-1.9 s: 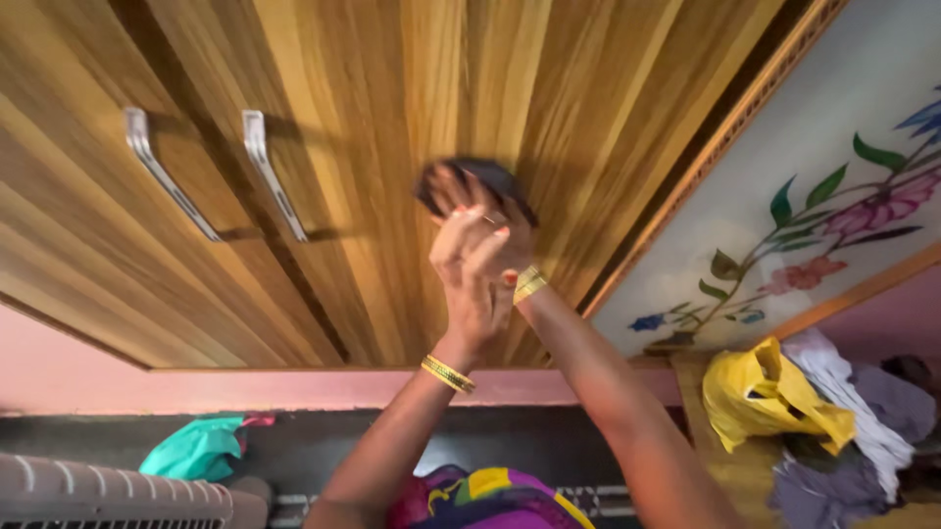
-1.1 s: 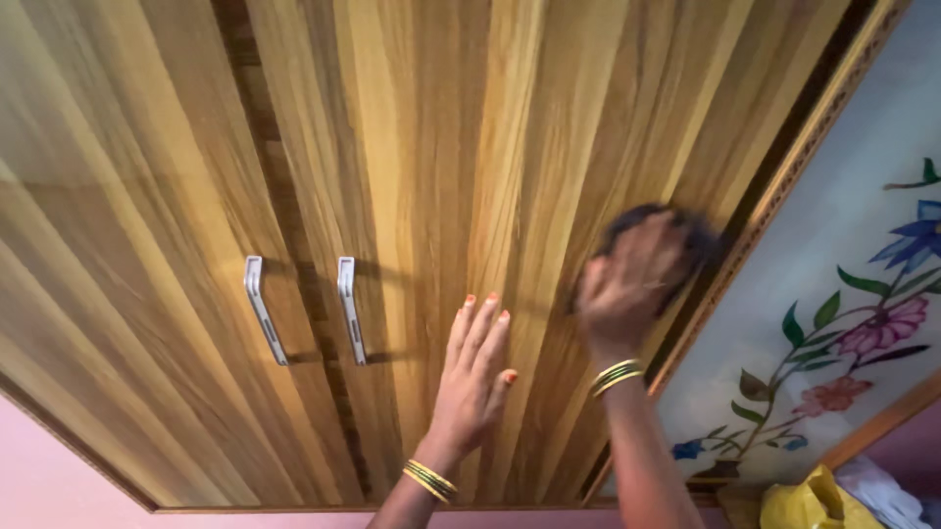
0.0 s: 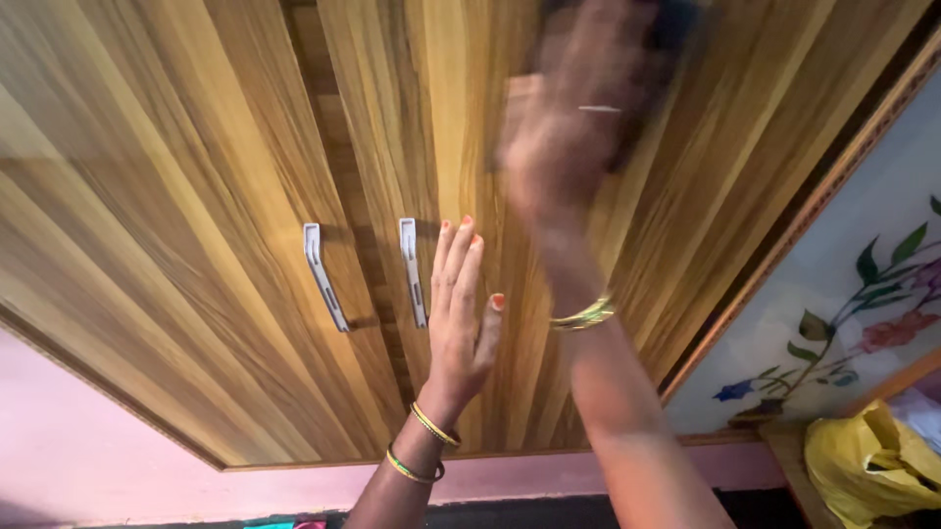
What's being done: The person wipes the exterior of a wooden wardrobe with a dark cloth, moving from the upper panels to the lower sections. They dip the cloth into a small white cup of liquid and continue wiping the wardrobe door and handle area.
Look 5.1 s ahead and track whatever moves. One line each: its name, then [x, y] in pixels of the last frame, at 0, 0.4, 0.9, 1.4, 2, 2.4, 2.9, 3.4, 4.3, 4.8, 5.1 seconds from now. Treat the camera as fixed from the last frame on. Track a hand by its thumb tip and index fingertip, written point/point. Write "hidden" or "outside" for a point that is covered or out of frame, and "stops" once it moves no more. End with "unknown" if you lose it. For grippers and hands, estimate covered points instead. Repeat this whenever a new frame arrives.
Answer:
dark cloth: [610, 66] [621, 29] [493, 39] [775, 49] [388, 119] [665, 140] [380, 82] [685, 73] [744, 25] outside outside
left hand: [493, 292]/[475, 238] [501, 271]/[482, 212] [493, 242]/[454, 165] [596, 236]/[570, 149] [468, 165]/[422, 96] [533, 214]/[511, 112] [409, 169]/[350, 94] [443, 184]/[382, 91] [442, 216]/[387, 109] [470, 188]/[397, 99] [480, 192]/[412, 102]
right hand: [556, 97]/[581, 36] [542, 60]/outside [421, 92]/[430, 10] [685, 49]/outside [346, 162]/[348, 87] [598, 116]/[670, 74] [359, 129]/[333, 55] [626, 56]/outside [663, 24]/outside outside outside

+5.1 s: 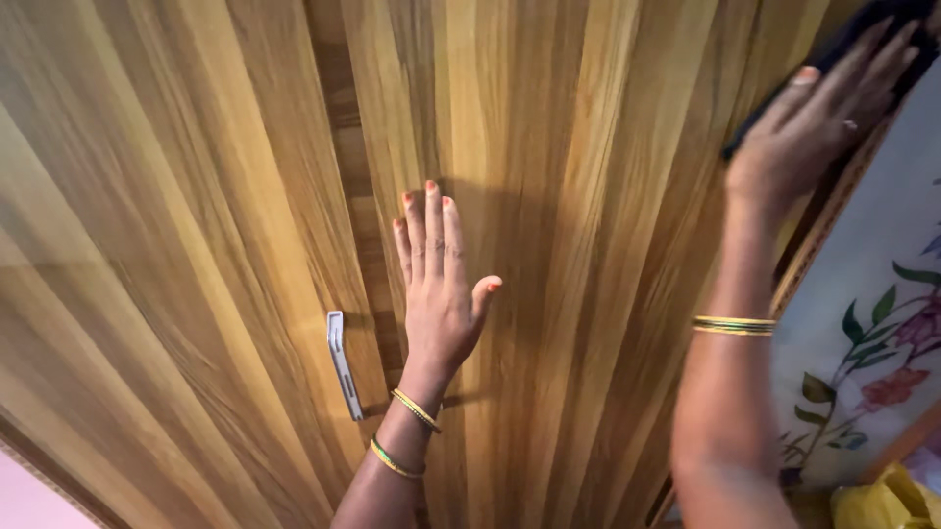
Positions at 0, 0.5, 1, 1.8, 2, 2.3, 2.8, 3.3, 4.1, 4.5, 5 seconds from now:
dark cloth: [838, 71] [441, 86] [783, 60] [705, 127] [486, 121] [245, 168] [251, 60] [287, 140] [223, 184] outside [207, 185]
left hand: [507, 277]/[443, 201] [504, 276]/[426, 204] [508, 289]/[432, 211] [427, 276]/[397, 219] [350, 280]/[304, 221] [213, 301]/[157, 242] [242, 308]/[154, 255] [162, 370]/[69, 324] outside outside outside
right hand: [801, 85]/[866, 33] [414, 125]/[401, 62] [750, 63]/[810, 18] [668, 114]/[725, 68] [453, 138]/[475, 80] [240, 221]/[181, 170] [204, 117]/[188, 35] [246, 185]/[204, 118] [181, 209]/[148, 147] outside [160, 194]/[144, 133]

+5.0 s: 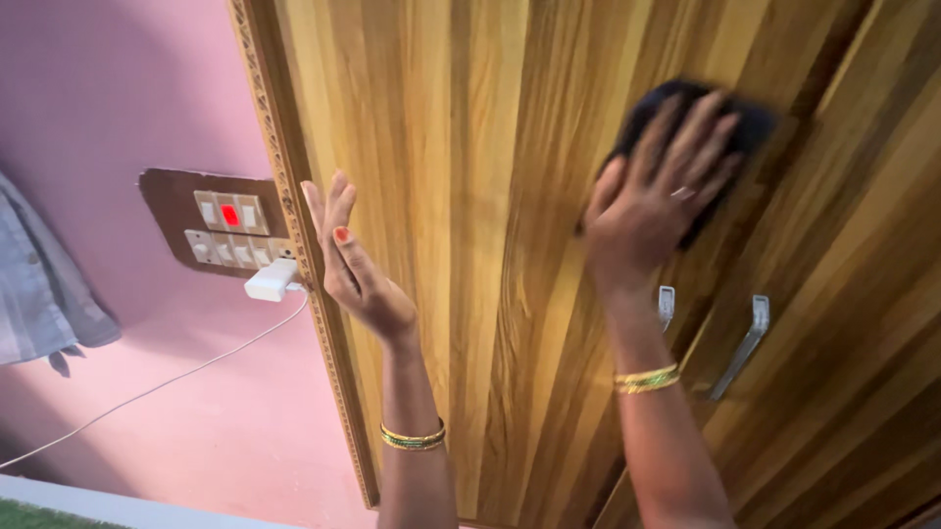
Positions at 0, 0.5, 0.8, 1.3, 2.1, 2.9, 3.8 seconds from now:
dark cloth: [688, 154] [338, 138] [560, 208] [317, 77] [329, 19] [579, 35] outside
left hand: [341, 229]/[354, 187] [315, 243]/[298, 210] [333, 247]/[303, 218] [347, 248]/[307, 219] [354, 264]/[311, 234] [360, 216]/[315, 197] [365, 218]/[316, 195]
right hand: [611, 155]/[659, 102] [324, 179]/[299, 117] [510, 217]/[521, 165] [306, 134]/[296, 97] [272, 49]/[258, 0] [532, 39]/outside outside

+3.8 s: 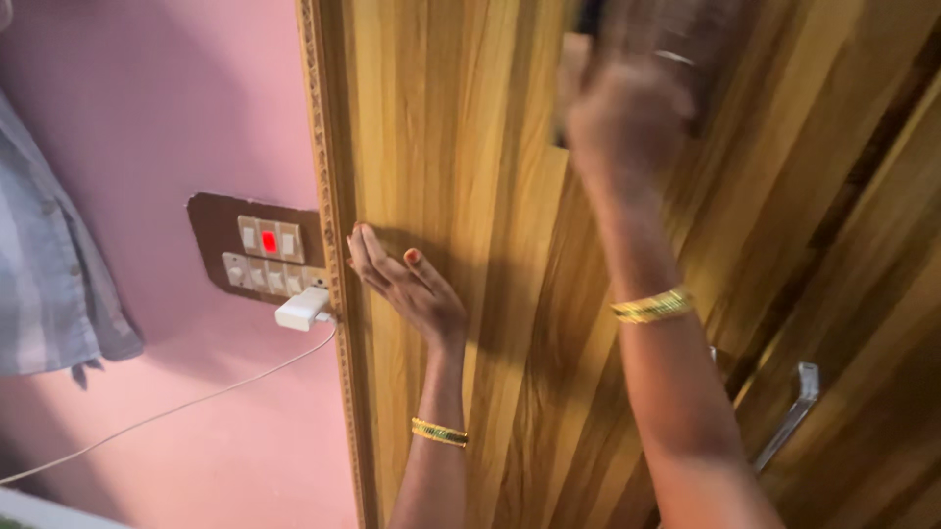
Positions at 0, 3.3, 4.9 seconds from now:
dark cloth: [640, 44] hidden [829, 94]
left hand: [408, 253]/[360, 227] [406, 243]/[366, 221] [437, 255]/[403, 233]

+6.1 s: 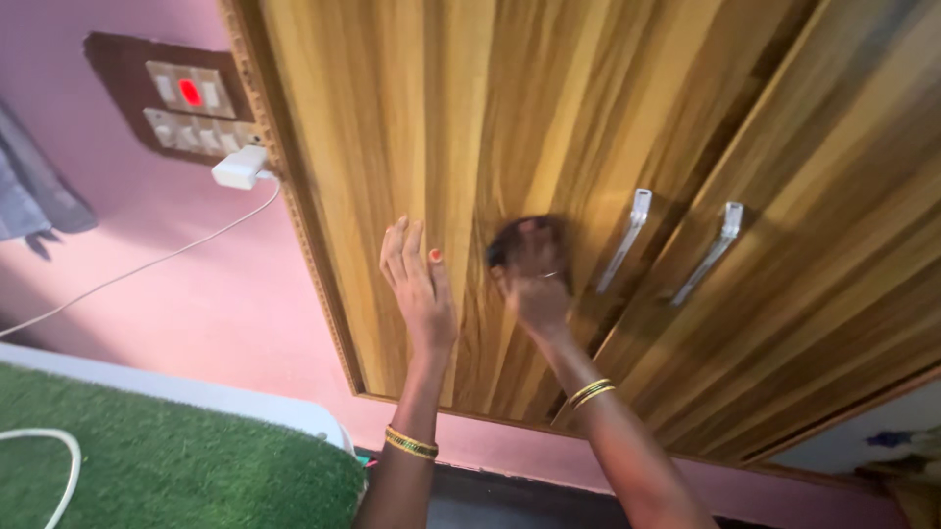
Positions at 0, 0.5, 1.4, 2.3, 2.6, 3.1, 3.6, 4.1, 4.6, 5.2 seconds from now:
dark cloth: [526, 247] [465, 11] [443, 24] [618, 80] [679, 99] [613, 125] [500, 305] [482, 126] [447, 323] [421, 320]
left hand: [433, 255]/[416, 226] [405, 272]/[389, 243] [380, 271]/[362, 244] [415, 270]/[408, 246] [444, 260]/[439, 236] [408, 262]/[404, 238] [418, 279]/[409, 257] [396, 302]/[387, 281] [386, 327]/[373, 309] [401, 326]/[378, 310]
right hand: [495, 268]/[513, 233] outside [394, 43]/outside [445, 71]/[440, 2] [572, 117]/[617, 82] [550, 132]/[594, 94] [481, 321]/[480, 296] [430, 141]/[454, 110] [454, 342]/[439, 312] [423, 341]/[402, 316]

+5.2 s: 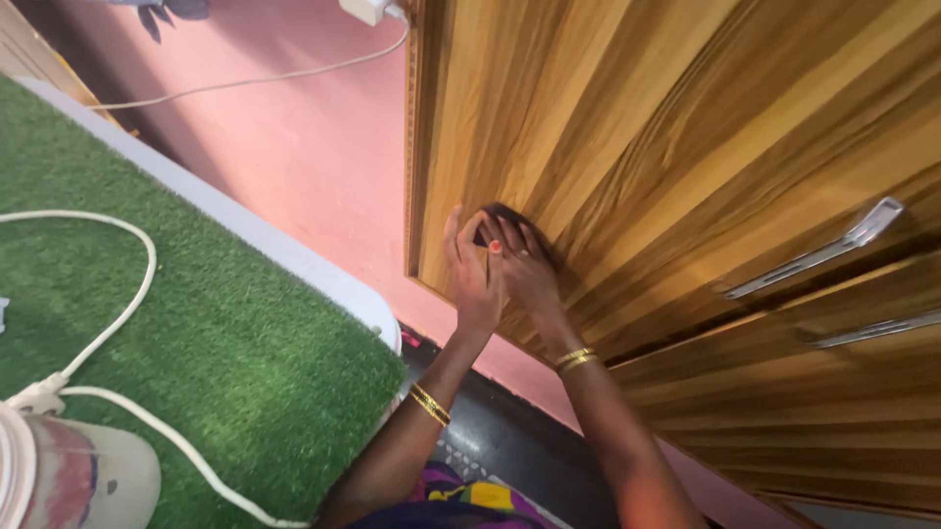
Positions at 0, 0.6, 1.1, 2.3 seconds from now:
dark cloth: [509, 235] [465, 118] [552, 298] [826, 254]
left hand: [496, 242]/[477, 214] [457, 259]/[436, 234] [477, 300]/[467, 279] [659, 339]/[652, 304]
right hand: [502, 258]/[491, 224] [454, 150]/[458, 103] [543, 318]/[543, 288] [770, 295]/[806, 264]

